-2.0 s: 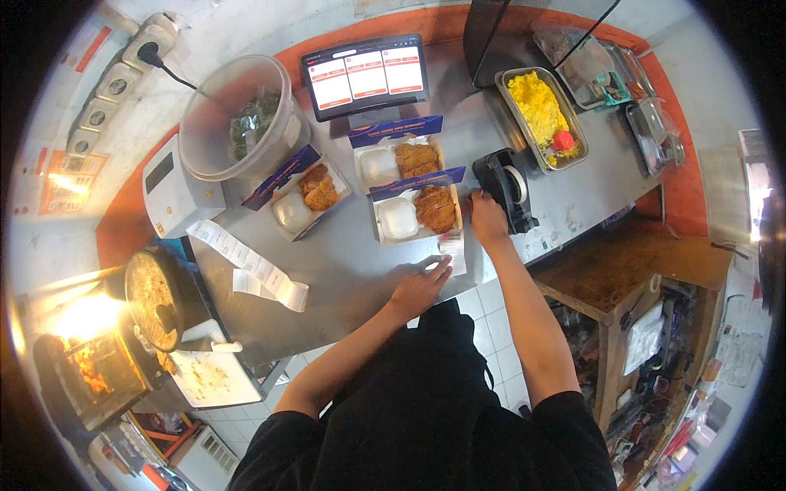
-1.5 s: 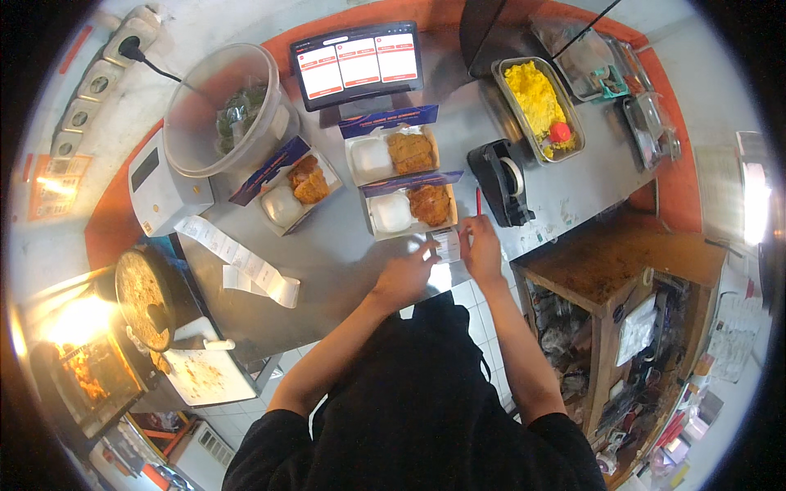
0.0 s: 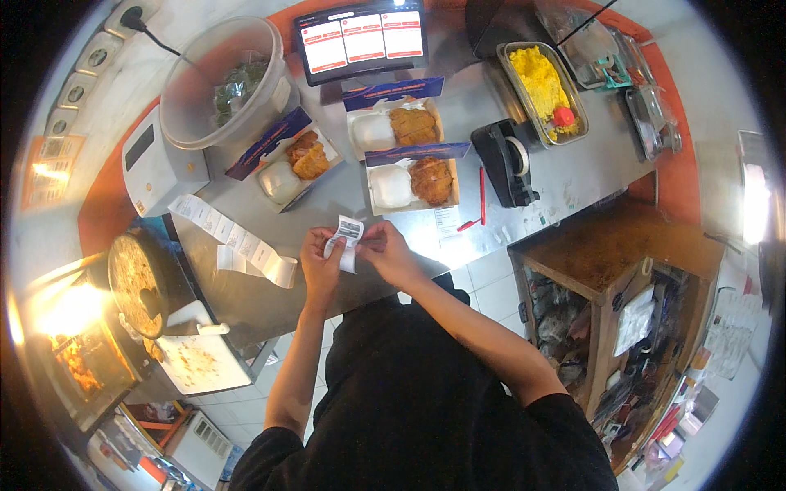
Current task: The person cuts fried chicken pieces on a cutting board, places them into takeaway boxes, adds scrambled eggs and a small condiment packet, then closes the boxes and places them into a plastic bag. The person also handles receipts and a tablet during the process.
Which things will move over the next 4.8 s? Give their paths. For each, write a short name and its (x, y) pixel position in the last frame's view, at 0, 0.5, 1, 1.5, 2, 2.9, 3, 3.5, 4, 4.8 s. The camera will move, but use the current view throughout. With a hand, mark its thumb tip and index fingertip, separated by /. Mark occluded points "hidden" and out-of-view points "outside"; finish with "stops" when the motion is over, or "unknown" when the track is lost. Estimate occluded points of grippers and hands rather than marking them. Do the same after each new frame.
takeaway box with rice and fried chicken: (292, 166) (294, 167) (293, 165) (289, 180) (301, 183) stops
short receipt with bold print: (346, 241) (347, 240) (339, 229) (338, 216) (343, 221) (343, 221) (343, 221) (343, 221) hidden hidden
left hand: (343, 240)/(333, 235) (312, 210)/(310, 197) (297, 203)/(299, 198) (286, 214)/(284, 209) (245, 105)/(250, 90) (376, 252)/(377, 245) (437, 243)/(440, 237) (624, 183)/(623, 179) (633, 169)/(626, 167) (645, 152)/(639, 144)
right hand: (358, 247)/(368, 233) (361, 245)/(352, 227) (354, 235)/(343, 209) (352, 246)/(340, 225) (414, 274)/(411, 265) (511, 248)/(512, 245) (528, 239)/(527, 238) (632, 242)/(628, 240) (644, 154)/(643, 151) (635, 148)/(634, 145)

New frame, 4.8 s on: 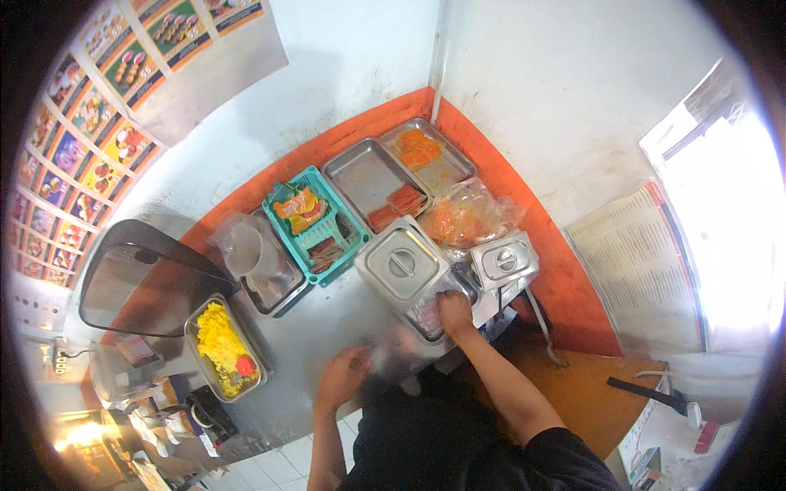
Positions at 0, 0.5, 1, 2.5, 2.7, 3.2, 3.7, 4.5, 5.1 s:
small clear plastic sauce bag: (432, 312) (434, 334) (418, 340) (405, 347) (402, 343) (411, 345) (391, 346) (377, 340) (370, 345)
left hand: (369, 364)/(366, 350) (426, 345)/(425, 331) (415, 340)/(409, 332) (404, 347)/(405, 343) (403, 348)/(402, 346) (406, 344)/(408, 336) (399, 340)/(399, 338) (380, 342)/(379, 339) (384, 348)/(371, 329)
right hand: (444, 306)/(443, 301) (444, 332)/(443, 317) (421, 337)/(426, 325) (407, 352)/(412, 349) (407, 350)/(409, 351) (411, 350)/(404, 345) (398, 351)/(402, 349) (391, 340)/(396, 336) (391, 298)/(392, 292)

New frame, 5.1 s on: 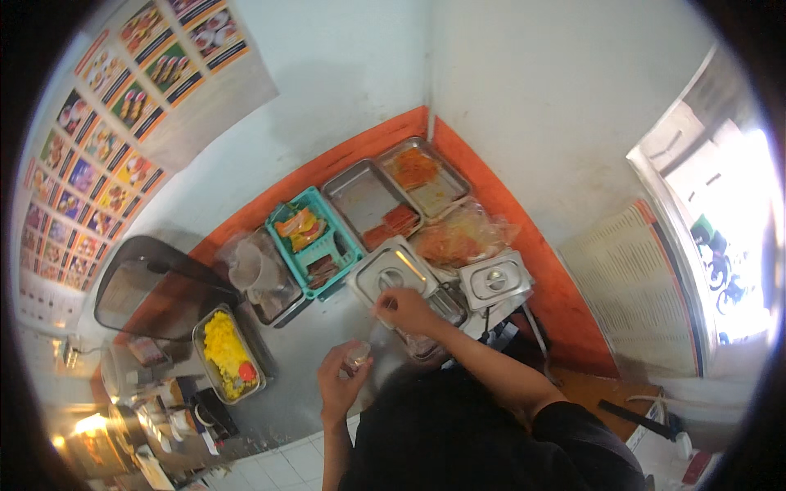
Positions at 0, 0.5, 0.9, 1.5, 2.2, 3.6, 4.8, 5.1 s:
small clear plastic sauce bag: (355, 360) (326, 370) (330, 350) (329, 356) (320, 340) (385, 256) (358, 322) (335, 343)
square steel pan lid: (392, 277) (456, 271) (493, 275) stops
long metal sauce spoon: hidden (404, 284) (404, 284) (408, 297) (404, 296) (421, 267) hidden hidden
left hand: (369, 363)/(357, 344) (341, 366)/(324, 346) (344, 359)/(328, 336) (342, 364)/(327, 341) (334, 348)/(318, 322) (402, 271)/(376, 227) (346, 328)/(323, 285) (320, 341)/(310, 319)
right hand: (380, 315)/(381, 309) (459, 277)/(460, 267) (466, 282)/(469, 273) (432, 305)/(435, 298) (432, 312)/(433, 307) (476, 294)/(473, 290) (369, 324)/(366, 309) (352, 333)/(352, 328)

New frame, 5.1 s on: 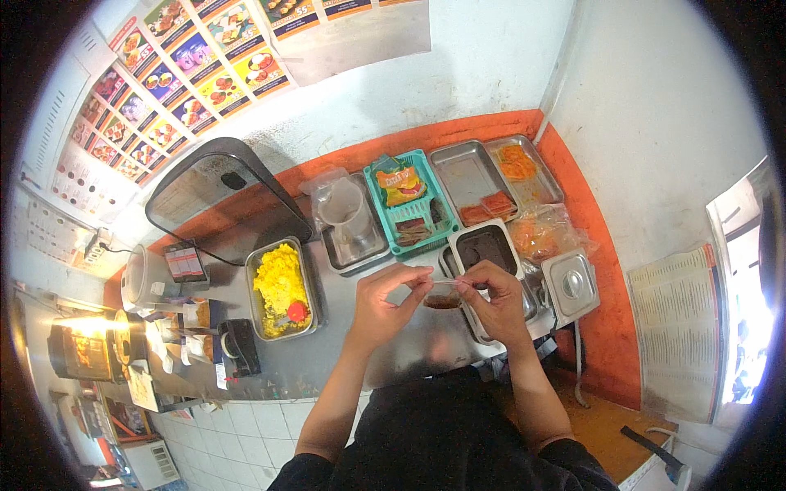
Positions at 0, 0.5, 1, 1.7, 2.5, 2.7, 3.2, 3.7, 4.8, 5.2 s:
small clear plastic sauce bag: (442, 295) (479, 305) (464, 323) (265, 387) (169, 366) hidden hidden hidden hidden hidden
square steel pan lid: (572, 285) (572, 285) (574, 286) (491, 249) (454, 261) stops
red measuring scoop: (296, 312) (296, 312) (296, 312) (296, 312) (296, 312) (314, 305) (299, 311) (323, 290) (281, 323) (291, 327)
left hand: (429, 289)/(430, 263) (466, 304)/(473, 288) (462, 329)/(457, 325) (249, 391)/(245, 383) (175, 360)/(171, 353) (213, 378)/(214, 367) (259, 389)/(265, 369) (284, 360)/(271, 331) stops
right hand: (460, 290)/(461, 285) (476, 309)/(481, 302) (559, 286)/(565, 273) (498, 245)/(500, 237) (302, 320)/(303, 316) (305, 317)/(305, 315) (309, 305)/(309, 301) (329, 317)/(332, 311) (293, 336)/(293, 333) (303, 332)/(305, 332)

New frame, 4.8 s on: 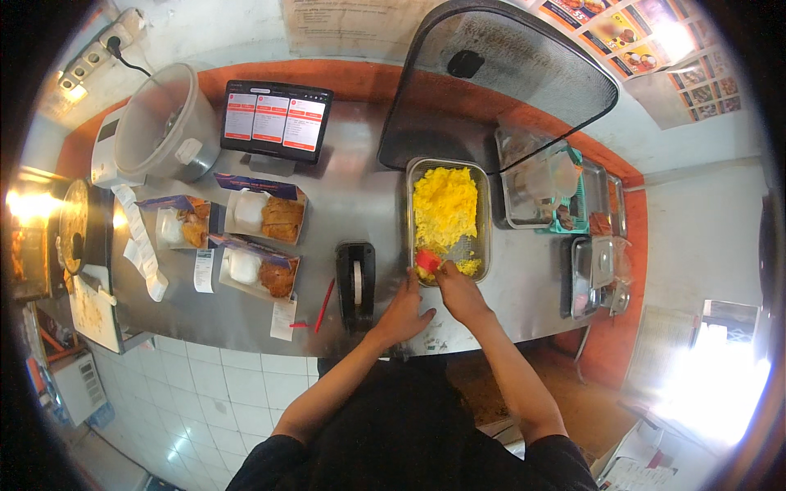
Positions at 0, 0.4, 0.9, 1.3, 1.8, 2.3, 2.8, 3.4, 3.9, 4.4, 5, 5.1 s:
red measuring scoop: (427, 261) (431, 267) (431, 245) (284, 283) (274, 258) (381, 249) (451, 239) (432, 262) (428, 254) (428, 262) (424, 225) (385, 218)
left hand: (436, 314)/(408, 271) (433, 312)/(407, 266) (395, 335)/(394, 308) (300, 345)/(297, 332) (285, 365)/(284, 349) (378, 373)/(381, 339) (433, 309)/(410, 272) (432, 304)/(420, 275) (430, 305)/(419, 272) (428, 300)/(421, 271) (390, 351)/(389, 310) (367, 362)/(367, 320)
right hand: (443, 282)/(437, 276) (449, 278)/(447, 277) (454, 261)/(445, 259) (306, 290)/(304, 293) (297, 287)/(290, 265) (397, 282)/(391, 271) (453, 271)/(450, 254) (454, 288)/(443, 272) (442, 285)/(432, 268) (454, 270)/(442, 266) (452, 237)/(440, 230) (416, 229)/(405, 224)

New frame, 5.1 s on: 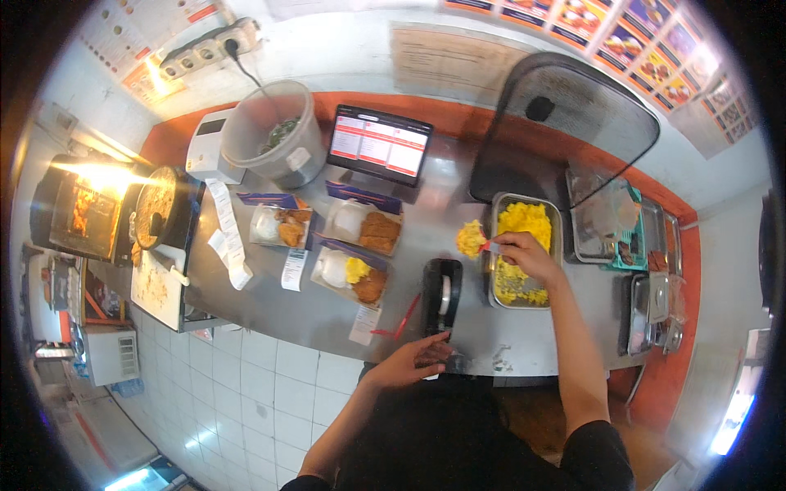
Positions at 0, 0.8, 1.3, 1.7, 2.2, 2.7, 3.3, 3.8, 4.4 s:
red measuring scoop: (473, 241) (396, 215) (395, 213) (406, 213) (530, 235) (513, 266) (499, 288) (503, 293) (358, 253)
left hand: (443, 369)/(447, 332) (311, 348)/(320, 318) (310, 352)/(320, 322) (316, 358)/(326, 330) (422, 383)/(441, 351) (505, 334)/(490, 300) (501, 336)/(488, 301) (496, 339)/(481, 304) (380, 372)/(392, 342)
right hand: (499, 252)/(489, 248) (410, 247)/(409, 229) (414, 252)/(410, 228) (413, 245)/(419, 231) (528, 261)/(526, 256) (515, 295)/(513, 290) (504, 318)/(500, 300) (524, 306)/(519, 302) (384, 281)/(380, 269)

